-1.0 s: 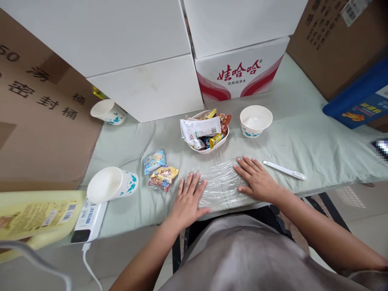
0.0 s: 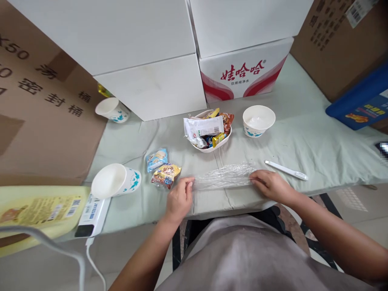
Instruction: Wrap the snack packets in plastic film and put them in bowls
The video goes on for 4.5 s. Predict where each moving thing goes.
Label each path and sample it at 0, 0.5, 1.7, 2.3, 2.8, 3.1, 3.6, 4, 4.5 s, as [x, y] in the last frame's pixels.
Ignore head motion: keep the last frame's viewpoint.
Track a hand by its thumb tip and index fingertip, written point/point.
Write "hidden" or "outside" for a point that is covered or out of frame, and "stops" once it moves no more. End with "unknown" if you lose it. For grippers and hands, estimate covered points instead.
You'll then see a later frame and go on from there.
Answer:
clear plastic film sheet: [223, 178] [221, 177] [232, 186] [226, 176] [224, 175] [226, 175] [229, 180] [228, 174] [233, 173]
left hand: [190, 184]/[192, 181] [191, 177]/[193, 173] [223, 180]/[226, 180] [218, 165]/[216, 155] [218, 164]/[219, 158] [218, 166]/[222, 163] [230, 177]/[234, 165] [219, 173]/[229, 161] [224, 171]/[223, 169]
right hand: [252, 180]/[249, 181] [246, 168]/[249, 162] [242, 192]/[230, 190] [242, 186]/[235, 191] [230, 201]/[223, 190] [230, 195]/[226, 190] [235, 191]/[230, 192] [231, 167]/[233, 167] [238, 163]/[235, 160]

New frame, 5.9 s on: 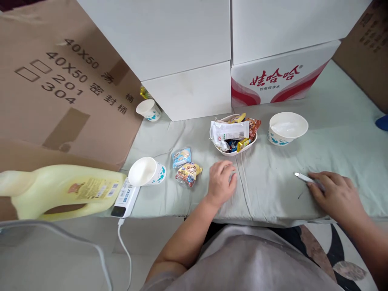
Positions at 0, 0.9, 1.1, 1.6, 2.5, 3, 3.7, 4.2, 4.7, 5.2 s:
yellow and brown snack packet: [189, 174] [254, 182] [258, 194] [253, 193] [256, 192] [248, 184] [246, 188] [248, 184] [256, 190] [220, 138]
clear plastic film sheet: [189, 175] [255, 182] [259, 191] [252, 189] [260, 192] [250, 185] [244, 185] [246, 181] [243, 186] [241, 191]
left hand: [234, 173]/[236, 170] [251, 192]/[252, 183] [257, 201]/[257, 199] [237, 194]/[247, 196] [243, 195]/[252, 193] [207, 186]/[215, 191] [233, 179]/[233, 182] [231, 178]/[237, 177] [251, 201]/[257, 180] [217, 149]/[221, 133]
right hand: [309, 182]/[306, 176] [308, 181]/[307, 174] [308, 181]/[307, 174] [267, 194]/[260, 184] [277, 184]/[275, 186] [291, 181]/[287, 179] [258, 192]/[249, 182] [261, 192]/[256, 190] [269, 188]/[263, 189] [265, 184]/[261, 182]

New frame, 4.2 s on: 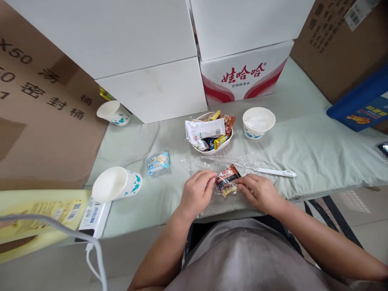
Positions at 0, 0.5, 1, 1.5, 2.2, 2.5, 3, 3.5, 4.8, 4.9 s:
yellow and brown snack packet: [228, 180] [237, 184] [196, 138] [208, 140] stops
clear plastic film sheet: [224, 178] [223, 183] [223, 188] [226, 188] [223, 190] [223, 188] [219, 185] [216, 186] [222, 188] [222, 190]
left hand: [209, 178]/[215, 176] [233, 196]/[236, 175] [193, 150]/[195, 133] [216, 151]/[217, 134] [203, 201]/[205, 190] [200, 215]/[205, 216] [186, 186]/[184, 183] [222, 201]/[227, 199] [207, 176]/[204, 168] [207, 178]/[209, 176]
right hand: [239, 186]/[235, 185] [246, 181]/[242, 183] [244, 177]/[241, 176] [244, 178]/[240, 177] [249, 203]/[245, 184] [259, 204]/[259, 206] [255, 185]/[253, 176] [235, 174]/[238, 165] [240, 179]/[239, 181] [240, 184]/[239, 186]

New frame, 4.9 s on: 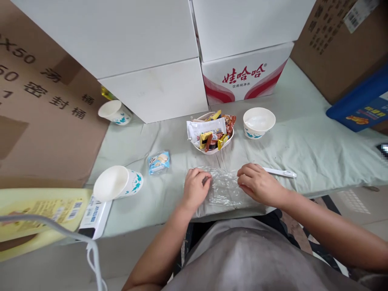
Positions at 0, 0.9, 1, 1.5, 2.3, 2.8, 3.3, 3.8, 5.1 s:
clear plastic film sheet: [223, 189] [222, 187] [222, 187] [219, 192] [210, 192] [223, 188] [217, 190] [214, 186] [230, 200]
left hand: [208, 177]/[209, 175] [212, 192]/[211, 194] [210, 193]/[208, 196] [195, 184]/[193, 178] [180, 181]/[175, 178] [221, 204]/[223, 182] [198, 211]/[193, 184] [177, 205]/[180, 203] [233, 215]/[231, 194]
right hand: [240, 183]/[240, 185] [237, 192]/[226, 172] [241, 204]/[228, 189] [239, 172]/[236, 173] [234, 170]/[236, 171] [242, 163]/[243, 162] [242, 202]/[234, 179] [253, 192]/[249, 193] [252, 211]/[243, 209]

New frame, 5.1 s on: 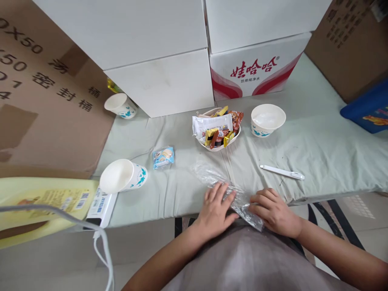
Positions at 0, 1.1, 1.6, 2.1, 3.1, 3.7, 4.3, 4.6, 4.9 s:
clear plastic film sheet: [233, 199] [231, 174] [234, 182] [235, 175] [233, 169] [241, 160] [254, 140] [261, 130] [266, 122]
left hand: [236, 213]/[235, 192] [234, 210]/[239, 189] [230, 171]/[232, 173] [229, 169]/[235, 166] [229, 167]/[230, 167] [223, 167]/[227, 162] [225, 167]/[228, 166] [221, 165]/[225, 163] [176, 164]/[173, 151]
right hand: [257, 210]/[247, 208] [231, 160]/[230, 156] [232, 162]/[230, 157] [231, 201]/[230, 192] [233, 162]/[235, 162] [248, 160]/[241, 160] [259, 131]/[258, 130] [261, 125]/[260, 125] [278, 145]/[275, 144]

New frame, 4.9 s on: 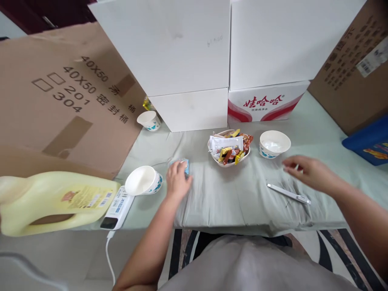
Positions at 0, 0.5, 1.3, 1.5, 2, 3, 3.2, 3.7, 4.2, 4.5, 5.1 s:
light blue snack packet: [182, 167] [231, 192] [233, 187] [233, 186] [236, 183] [240, 179] [238, 178] [242, 174] [240, 175] [238, 182] [239, 190]
clear plastic film sheet: [182, 167] [231, 193] [234, 187] [233, 186] [239, 183] [241, 179] [239, 178] [244, 173] [233, 183] [228, 192] [230, 201]
white utility knife: [289, 194] [280, 192] [270, 182] [263, 180] stops
left hand: [190, 175]/[189, 163] [231, 187]/[231, 185] [222, 177]/[229, 178] [234, 190]/[235, 176] [235, 195]/[237, 181] [216, 171]/[213, 167] [217, 174]/[217, 175] [230, 182]/[234, 173] [216, 170]/[219, 169] [215, 170]/[217, 168] [227, 180]/[231, 175]
right hand: [284, 168]/[281, 166] [280, 195]/[274, 191] [278, 190]/[275, 187] [263, 192]/[262, 182] [251, 181]/[252, 182] [281, 184]/[282, 179] [265, 195]/[259, 191] [245, 181]/[242, 172] [244, 185]/[243, 189] [242, 204]/[243, 204] [237, 193]/[236, 183]

